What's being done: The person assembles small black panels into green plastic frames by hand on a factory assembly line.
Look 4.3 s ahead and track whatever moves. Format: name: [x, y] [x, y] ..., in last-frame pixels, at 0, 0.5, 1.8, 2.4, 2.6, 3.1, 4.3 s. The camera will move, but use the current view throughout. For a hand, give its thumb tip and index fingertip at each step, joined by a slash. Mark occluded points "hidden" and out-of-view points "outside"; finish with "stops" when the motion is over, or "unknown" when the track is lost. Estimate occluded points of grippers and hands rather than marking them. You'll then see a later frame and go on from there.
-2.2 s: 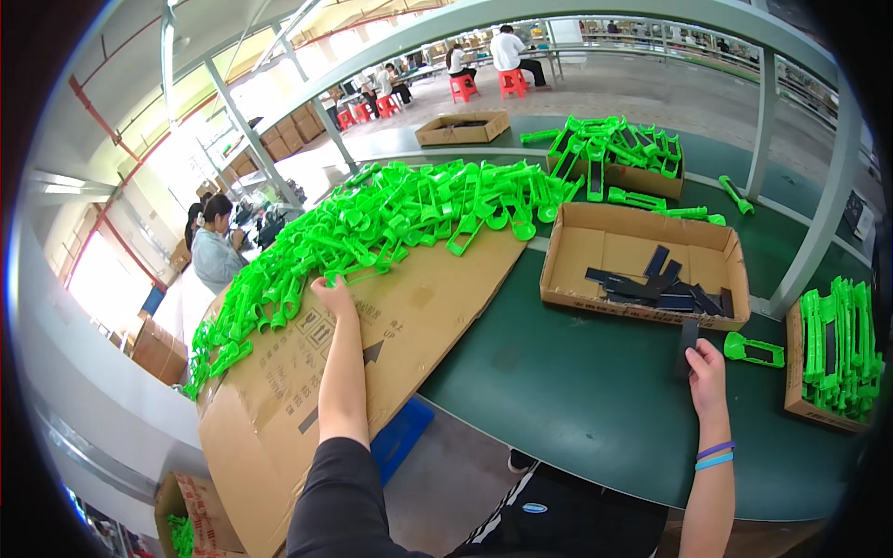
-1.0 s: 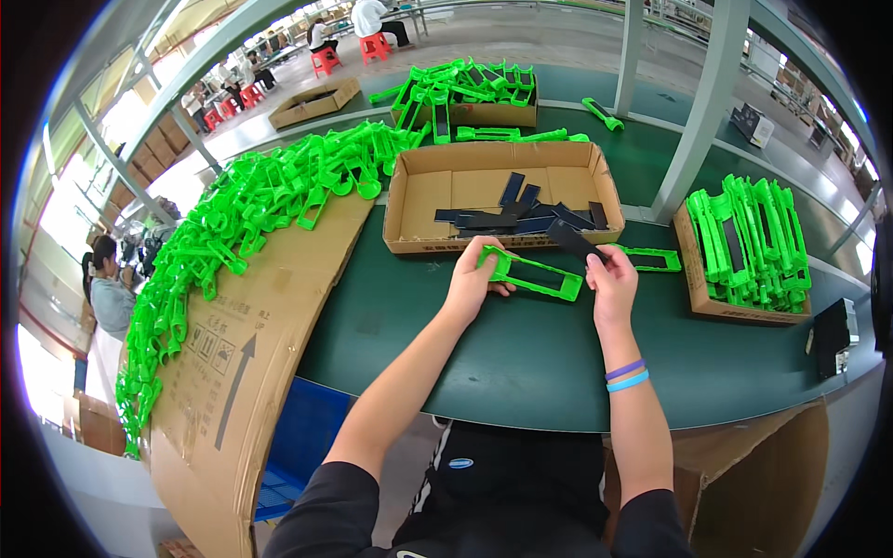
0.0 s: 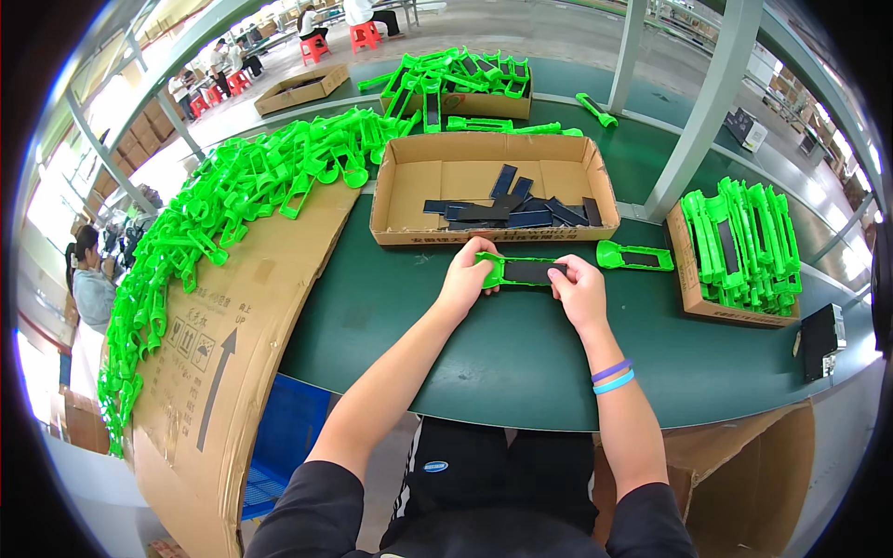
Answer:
right hand: [550, 272]/[550, 270] [547, 275]/[546, 277] [542, 275]/[541, 274] [541, 275]/[541, 273] [540, 278]/[541, 274] [536, 279]/[536, 276] [551, 266]/[568, 248]

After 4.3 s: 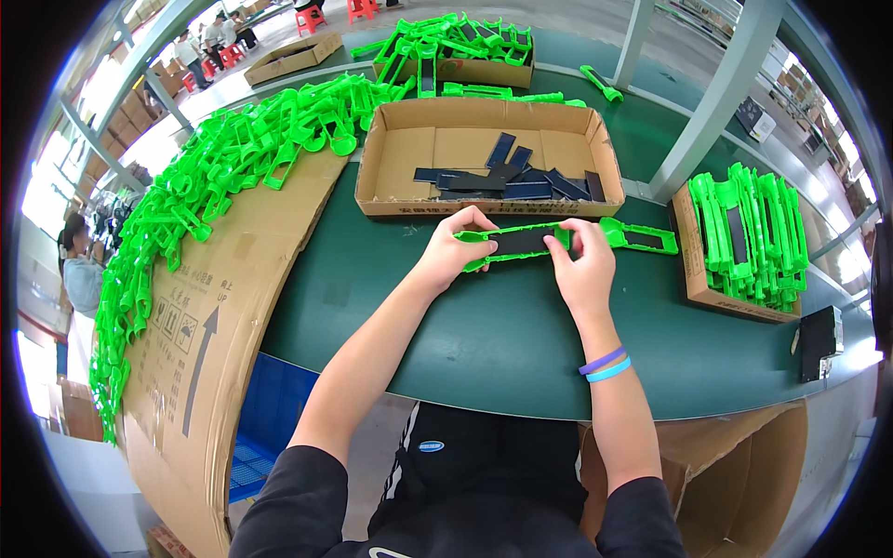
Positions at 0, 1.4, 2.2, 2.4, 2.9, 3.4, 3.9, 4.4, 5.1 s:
green plastic frame: [515, 244] [514, 269] [506, 266] [507, 266] [509, 265] [513, 256] [516, 246] [470, 230] [494, 280]
small black panel: [520, 243] [518, 270] [510, 266] [510, 266] [514, 264] [518, 256] [522, 247] [481, 231] [499, 288]
left hand: [497, 247]/[492, 235] [495, 270]/[491, 255] [490, 267]/[488, 255] [488, 266]/[485, 255] [491, 265]/[490, 253] [496, 255]/[495, 245] [496, 244]/[495, 228] [422, 211]/[453, 185] [461, 212]/[498, 223]
right hand: [549, 241]/[567, 223] [537, 272]/[547, 280] [533, 274]/[544, 282] [533, 273]/[541, 280] [535, 268]/[546, 274] [546, 255]/[553, 256] [549, 250]/[547, 245] [507, 266]/[510, 221] [492, 286]/[490, 278]

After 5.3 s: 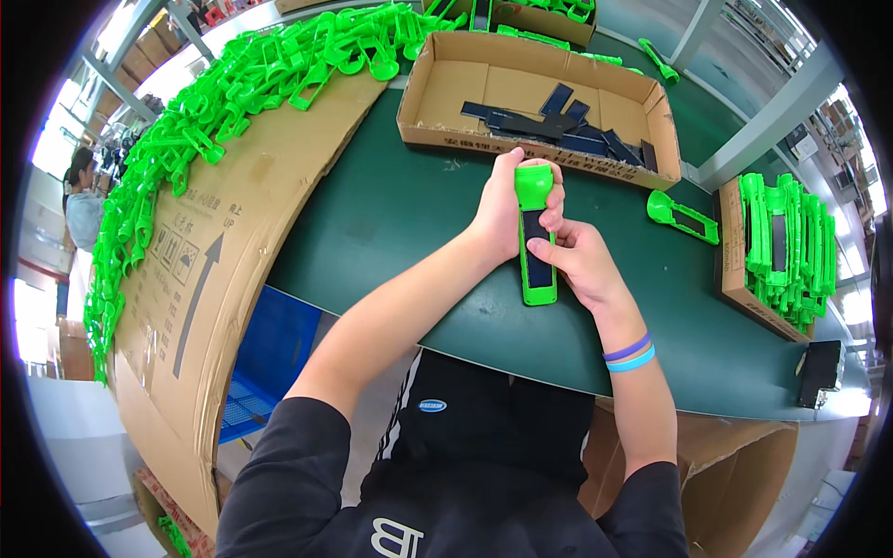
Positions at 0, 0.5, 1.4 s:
green plastic frame: [536, 237] [532, 240] [538, 203]
small black panel: [537, 248] [534, 251] [543, 206]
left hand: [521, 150]/[556, 176] [516, 152]/[549, 176] [522, 144]/[512, 156]
right hand: [532, 242]/[529, 235] [528, 247]/[526, 239] [558, 223]/[559, 225]

